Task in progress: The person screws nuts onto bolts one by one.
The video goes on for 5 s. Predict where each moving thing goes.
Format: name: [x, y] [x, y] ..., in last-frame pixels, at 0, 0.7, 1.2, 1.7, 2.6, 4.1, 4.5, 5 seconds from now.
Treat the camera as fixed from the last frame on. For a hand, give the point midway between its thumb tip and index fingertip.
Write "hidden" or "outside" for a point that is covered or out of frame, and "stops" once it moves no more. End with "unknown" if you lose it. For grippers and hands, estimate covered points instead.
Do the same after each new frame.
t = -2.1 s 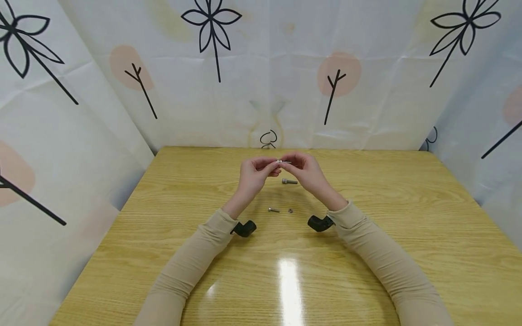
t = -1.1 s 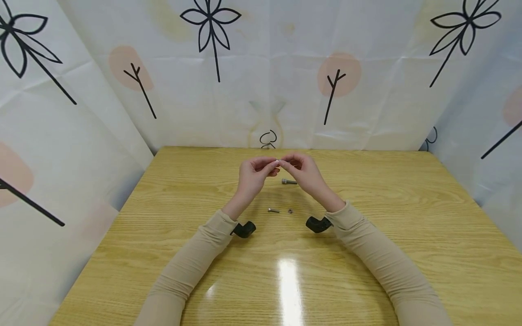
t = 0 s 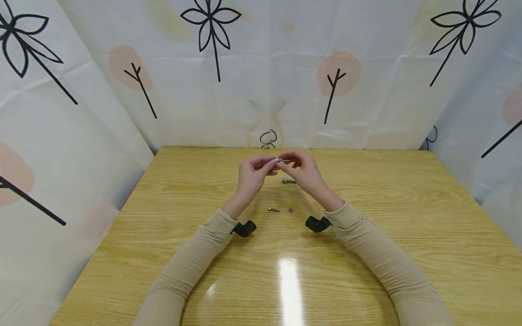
medium steel bolt: [283, 161] [282, 161] [280, 161] [286, 166] [290, 186] stops
medium steel hex nut: [279, 161] [278, 161] [277, 160] [284, 165] [288, 186] stops
left hand: [276, 159] [276, 159] [274, 158] [281, 164] [285, 186] [279, 180] [271, 191] [271, 206]
right hand: [277, 160] [278, 160] [280, 162] [293, 167] [295, 185] [299, 182] [299, 191] [293, 207]

